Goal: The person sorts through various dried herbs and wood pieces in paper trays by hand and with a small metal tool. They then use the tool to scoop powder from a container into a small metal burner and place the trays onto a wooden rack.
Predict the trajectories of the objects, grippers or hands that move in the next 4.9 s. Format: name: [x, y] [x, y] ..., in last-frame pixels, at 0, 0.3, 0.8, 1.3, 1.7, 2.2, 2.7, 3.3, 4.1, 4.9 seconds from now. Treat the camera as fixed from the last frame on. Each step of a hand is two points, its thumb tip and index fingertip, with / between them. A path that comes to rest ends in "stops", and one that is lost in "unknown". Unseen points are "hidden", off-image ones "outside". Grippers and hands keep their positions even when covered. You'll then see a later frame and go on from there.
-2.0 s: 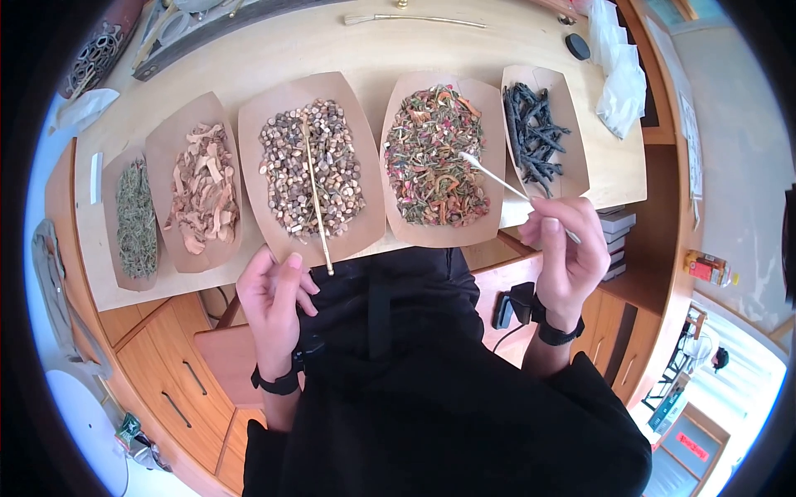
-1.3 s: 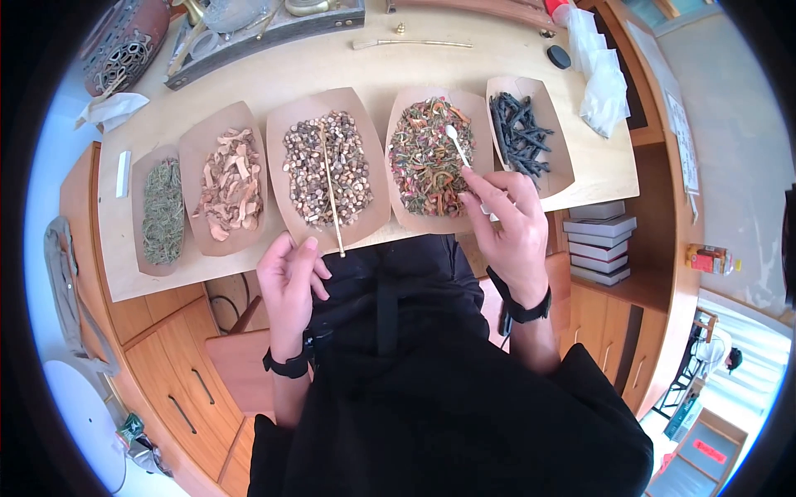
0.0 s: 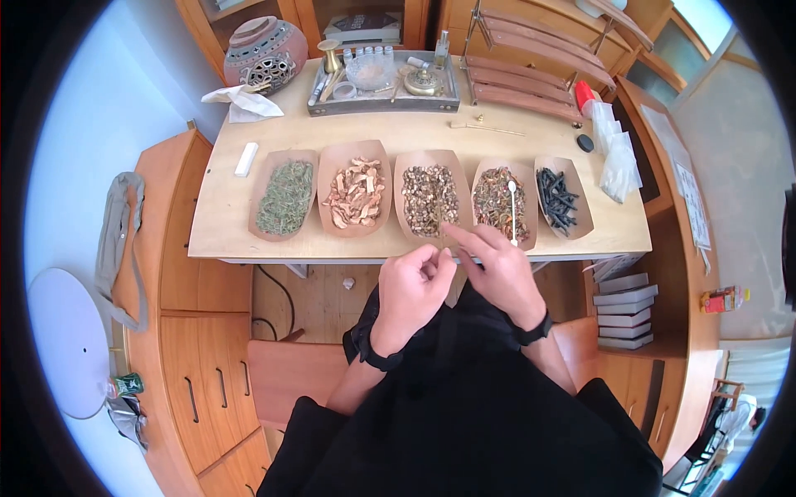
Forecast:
long brass spoon: [458, 258] [465, 249] [490, 217] [488, 187] [466, 185] [502, 188] [445, 188] [458, 182] [551, 83] [525, 27]
paper tray of brown and white chunks: [430, 198] [430, 198] [430, 198] [430, 198] [430, 198] [430, 198] [430, 198] [448, 185] [543, 75] [525, 26]
left hand: [450, 252]/[440, 271] [464, 250]/[441, 275] [415, 225]/[416, 252] [407, 222]/[397, 241] [406, 228]/[399, 247] [407, 239]/[400, 256] [420, 227]/[422, 248] [424, 227]/[428, 244] [398, 201]/[407, 216] [316, 228]/[331, 242]
right hand: [466, 253]/[454, 227] [463, 243]/[455, 225] [484, 216]/[477, 201] [486, 187]/[476, 186] [480, 183]/[466, 182] [511, 205]/[504, 191] [453, 217]/[448, 199] [486, 202]/[501, 181] [589, 91]/[573, 92] [602, 88]/[596, 91]

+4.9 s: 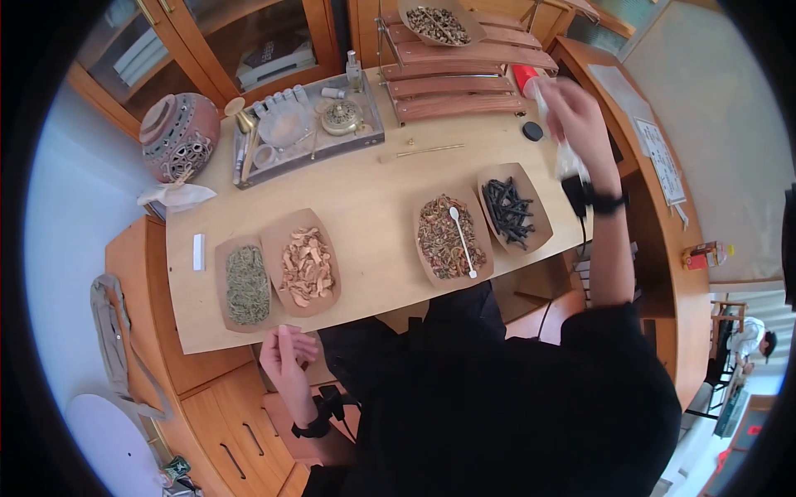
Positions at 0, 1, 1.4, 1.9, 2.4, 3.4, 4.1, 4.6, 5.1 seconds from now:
white spoon: [463, 240] [463, 240] [463, 240] [463, 240] [463, 240] [500, 82] [505, 81] hidden hidden
paper tray of black sticks: [511, 210] [566, 91] [511, 28] stops
paper tray of colorful mixed herbs: [449, 237] [449, 237] [449, 237] [449, 237] [448, 235] [489, 81] stops
paper tray of tan wood slices: [305, 263] [305, 263] [305, 263] [305, 263] [317, 253] [368, 208] [435, 95] [428, 81] [428, 81]
left hand: [281, 327]/[297, 331] [303, 315]/[327, 330] [301, 323]/[316, 327] [296, 305]/[301, 307] [302, 294]/[310, 302] [344, 250]/[348, 265] [418, 113]/[419, 126] [425, 86]/[424, 116] [236, 330]/[243, 335]
right hand: [541, 92]/[534, 92] [613, 113]/[600, 107] [554, 41]/[544, 44] [497, 227]/[492, 221] [488, 254]/[478, 246] [513, 82]/[506, 82] [552, 222]/[538, 216] [546, 237]/[534, 234] [485, 239]/[473, 239]

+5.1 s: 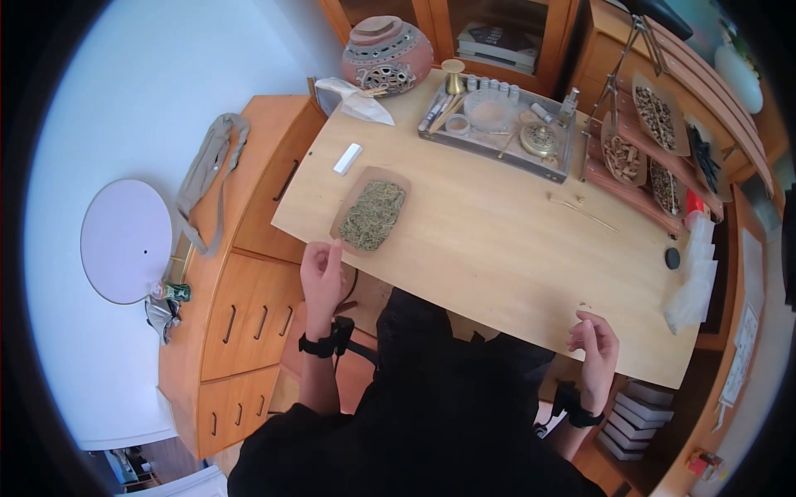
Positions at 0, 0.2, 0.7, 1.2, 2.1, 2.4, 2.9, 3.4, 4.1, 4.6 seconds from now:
paper tray of green dried herbs: [372, 212] [371, 213] [432, 231] [517, 279] [735, 93] [723, 88] [734, 94] stops
left hand: [340, 242]/[341, 249] [342, 244]/[337, 242] [389, 251]/[384, 235] [467, 277]/[476, 263] [415, 271]/[418, 256] [414, 272]/[417, 256] [417, 269]/[420, 259] [446, 271]/[446, 266] [474, 287]/[448, 226] [471, 288]/[458, 233]
right hand: [587, 322]/[578, 315] [565, 310]/[557, 302] [549, 298]/[543, 286] [585, 291]/[572, 277] unknown

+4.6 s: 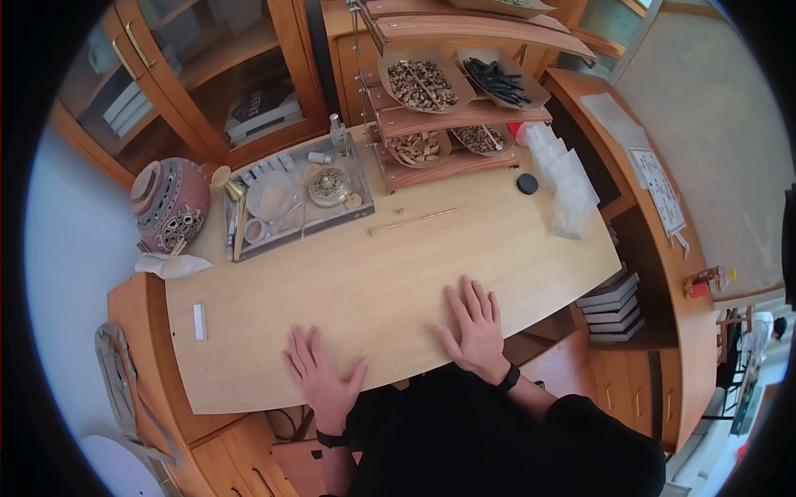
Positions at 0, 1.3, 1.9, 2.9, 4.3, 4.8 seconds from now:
perforated brass burner lid: [328, 185] [328, 185] [323, 189] [343, 251] stops
round brass ash press: [353, 200] [353, 200] [353, 200] [353, 200] [343, 170] [329, 164]
right hand: [441, 325]/[455, 287] [410, 270]/[412, 250] [322, 181]/[325, 179] [339, 253]/[343, 248] [344, 167]/[346, 163] [326, 158]/[324, 155]

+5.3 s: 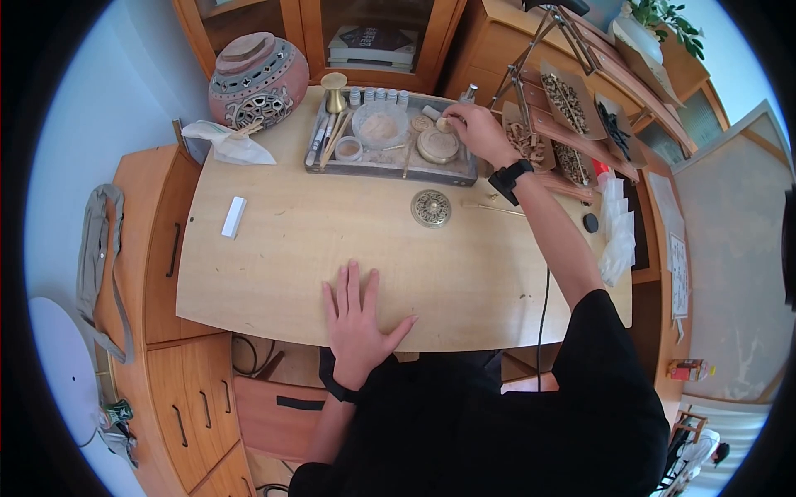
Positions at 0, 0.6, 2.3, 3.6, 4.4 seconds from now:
round brass ash press: [444, 124] [448, 131] [445, 150] [427, 129] [450, 126]
right hand: [452, 118]/[447, 115] [458, 126]/[452, 123] [445, 147]/[444, 145] [434, 122]/[426, 119] [457, 121]/[452, 117]

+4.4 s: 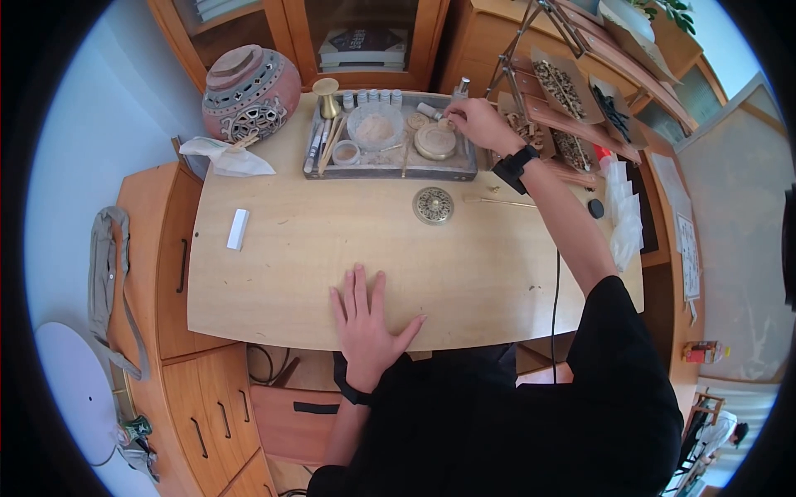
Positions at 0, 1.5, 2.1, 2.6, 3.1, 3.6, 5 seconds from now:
round brass ash press: [445, 122] [440, 115] [428, 120] [416, 127] [412, 137] [415, 122] [452, 152]
right hand: [452, 116]/[447, 113] [446, 107]/[445, 107] [435, 112]/[434, 111] [423, 122]/[422, 118] [422, 132]/[418, 127] [424, 128]/[418, 125] [462, 147]/[455, 143]

